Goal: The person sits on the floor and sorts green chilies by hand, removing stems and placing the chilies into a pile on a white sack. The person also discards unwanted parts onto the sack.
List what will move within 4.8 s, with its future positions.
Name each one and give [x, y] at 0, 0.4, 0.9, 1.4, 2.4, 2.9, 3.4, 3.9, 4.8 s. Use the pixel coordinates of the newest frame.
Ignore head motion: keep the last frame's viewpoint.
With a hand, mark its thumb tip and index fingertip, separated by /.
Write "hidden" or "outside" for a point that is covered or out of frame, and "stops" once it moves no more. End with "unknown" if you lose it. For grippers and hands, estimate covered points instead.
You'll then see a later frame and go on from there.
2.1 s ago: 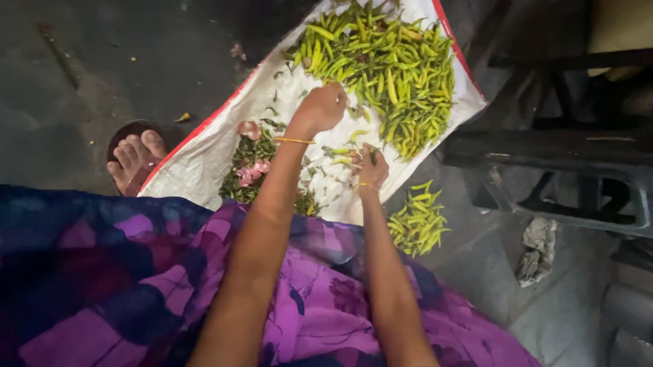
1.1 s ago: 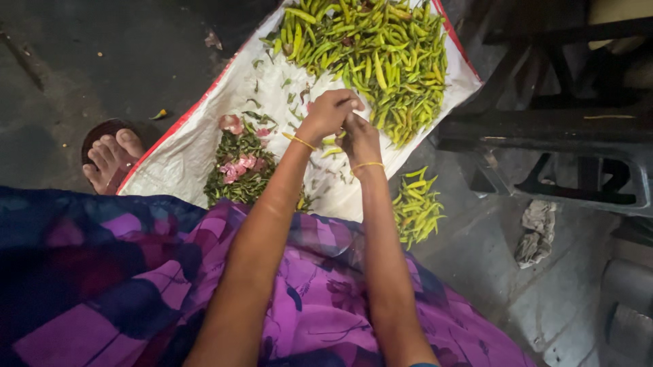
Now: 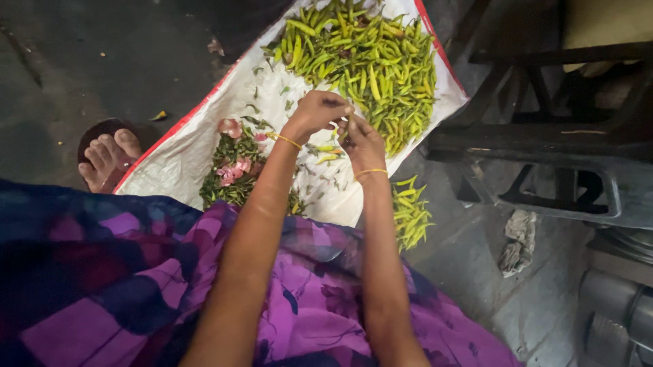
bunch of green chilies: hidden hidden [329, 108] [317, 102] [459, 152] [441, 152] [463, 145] [453, 148] [424, 176]
left hand: [351, 107]/[349, 109] [356, 115]/[351, 117] [328, 111]/[337, 108] [333, 99]/[329, 101] [463, 153]/[470, 157] [449, 136]/[453, 152] [466, 149]/[468, 155] [459, 144]/[459, 161] [442, 163]/[459, 161]
right hand: [350, 121]/[345, 110] [345, 124]/[341, 120] [333, 137]/[328, 118] [326, 156]/[331, 148] [455, 169]/[447, 172] [444, 199]/[437, 187] [442, 179]/[433, 169] [439, 189]/[443, 191] [440, 183]/[446, 160]

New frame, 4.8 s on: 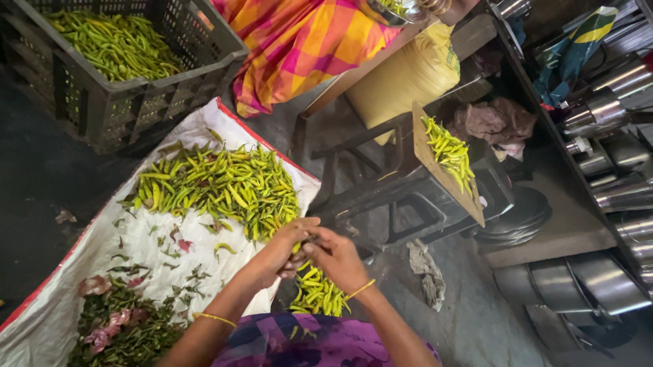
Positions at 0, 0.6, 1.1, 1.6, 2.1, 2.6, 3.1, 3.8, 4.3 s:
bunch of green chilies: [297, 248] [303, 262] [307, 251] [269, 245] [287, 230] [298, 228] [280, 214] [104, 198] [148, 201]
small orange-red chili: hidden hidden hidden hidden [323, 235] [321, 233] [300, 225] [119, 189] hidden
left hand: [303, 232]/[318, 225] [315, 243]/[326, 245] [318, 249]/[313, 264] [283, 233]/[290, 246] [304, 236]/[310, 232] [316, 226]/[321, 234] [294, 210]/[299, 217] [113, 172]/[120, 166] [149, 170]/[157, 185]
right hand: [310, 247]/[306, 229] [321, 244]/[319, 239] [327, 239]/[324, 242] [304, 264]/[300, 272] [323, 245]/[323, 215] [322, 239]/[327, 245] [301, 230]/[302, 231] [175, 240]/[169, 214] [191, 248]/[187, 232]

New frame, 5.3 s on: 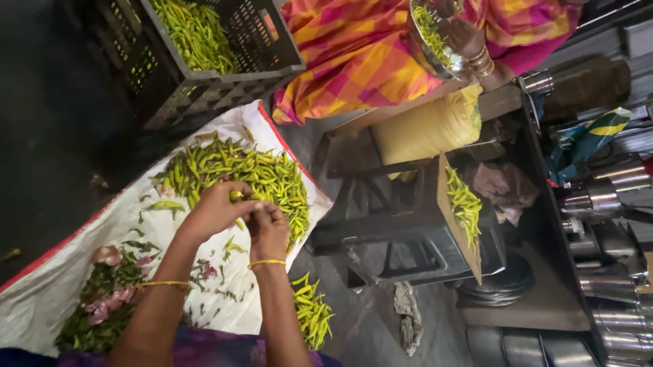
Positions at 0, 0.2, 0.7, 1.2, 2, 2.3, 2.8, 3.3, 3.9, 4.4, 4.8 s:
bunch of green chilies: [238, 196] [246, 201] [251, 203] [263, 202] [187, 192] [197, 193] [222, 207] [235, 213] [223, 210] [204, 201] [194, 194]
left hand: [256, 205]/[253, 198] [261, 208]/[258, 197] [269, 208]/[266, 185] [279, 208]/[277, 192] [200, 167]/[197, 176] [224, 192]/[218, 196] [238, 211]/[236, 215] [248, 216]/[243, 215] [241, 201]/[250, 206] [222, 187]/[219, 185] [194, 162]/[196, 174]
right hand: [260, 206]/[261, 204] [263, 206]/[263, 204] [286, 209]/[285, 212] [283, 213]/[280, 213] [235, 249]/[238, 237] [227, 247]/[229, 244] [246, 217]/[241, 218] [257, 215]/[253, 215] [257, 229]/[252, 223] [370, 202]/[411, 200] [381, 209]/[398, 198]

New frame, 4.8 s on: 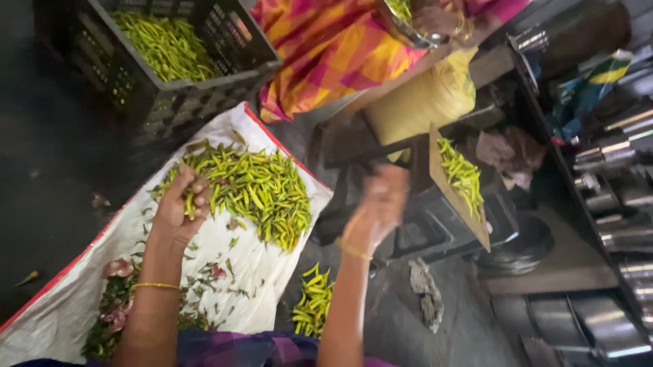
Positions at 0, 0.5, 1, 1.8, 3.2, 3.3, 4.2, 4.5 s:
bunch of green chilies: [190, 200] [153, 195] [152, 195] [211, 216] [199, 213] [185, 217] [196, 221] [215, 216]
left hand: [185, 170]/[189, 181] [141, 162]/[151, 156] [106, 164]/[132, 188] [231, 213]/[231, 217] [212, 212]/[212, 218] [202, 216]/[204, 219] [216, 216]/[216, 222] [235, 217]/[236, 218]
right hand: [368, 188]/[384, 175] [251, 208]/[245, 196] [225, 263]/[225, 242] [221, 266]/[224, 263] [217, 226]/[217, 224] [213, 228]/[214, 224] [232, 258]/[234, 251] [235, 229]/[238, 226]

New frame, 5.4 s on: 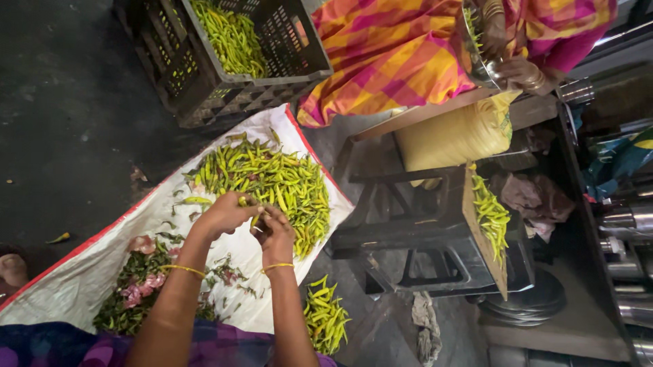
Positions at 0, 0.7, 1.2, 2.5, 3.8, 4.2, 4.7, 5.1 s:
bunch of green chilies: [244, 201] [253, 215] [235, 206] [160, 175] [218, 186] [170, 175] [162, 182] [177, 185]
loose cluster of green chilies: hidden hidden hidden [215, 179] [215, 179] [215, 179] [215, 176] [244, 250]
left hand: [260, 208]/[257, 212] [270, 226]/[261, 232] [250, 190]/[249, 202] [155, 143]/[166, 151] [232, 165]/[234, 164] [168, 142]/[171, 139] [163, 149]/[167, 148] [179, 155]/[175, 164]
right hand: [267, 217]/[265, 209] [276, 219]/[271, 220] [255, 242]/[249, 231] [140, 286]/[140, 262] [332, 282]/[344, 285] [269, 221]/[274, 210] [196, 188]/[199, 160] [276, 245]/[273, 233]

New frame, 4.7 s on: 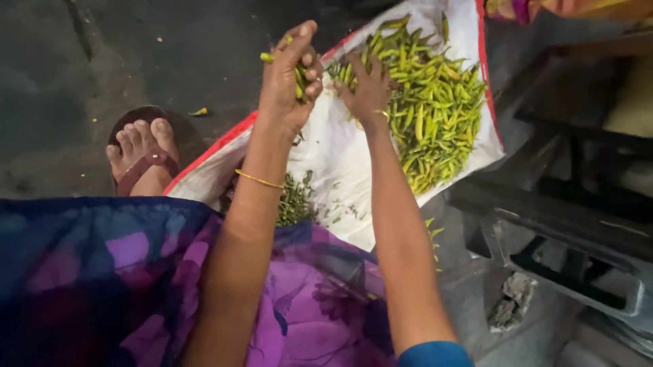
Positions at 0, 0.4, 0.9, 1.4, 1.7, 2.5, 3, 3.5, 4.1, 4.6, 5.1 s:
bunch of green chilies: [297, 73] [311, 80] [361, 106] [305, 78] [325, 95] [335, 95] [365, 117] [371, 108] hidden hidden hidden
long green chili: hidden hidden hidden hidden hidden [345, 155] [387, 143] [381, 142] hidden hidden hidden
loose cluster of green chilies: [354, 73] [358, 164] [359, 162] [356, 168] stops
left hand: [306, 29]/[310, 26] [321, 41]/[315, 51] [382, 71]/[377, 70] [318, 34]/[312, 42] [343, 52]/[341, 51] [358, 77]/[357, 79] [390, 136]/[396, 130] [396, 129]/[393, 122] [387, 150]/[382, 130] [415, 167]/[416, 148] [406, 170]/[400, 140]
right hand: [329, 82]/[341, 46] [393, 172]/[394, 157] [327, 178]/[343, 152] [386, 164]/[389, 152] [369, 139]/[376, 122] [345, 156]/[342, 136] [394, 148]/[394, 130] [385, 144]/[384, 135] [406, 161]/[413, 148] [435, 165]/[444, 156] [428, 134]/[420, 129]

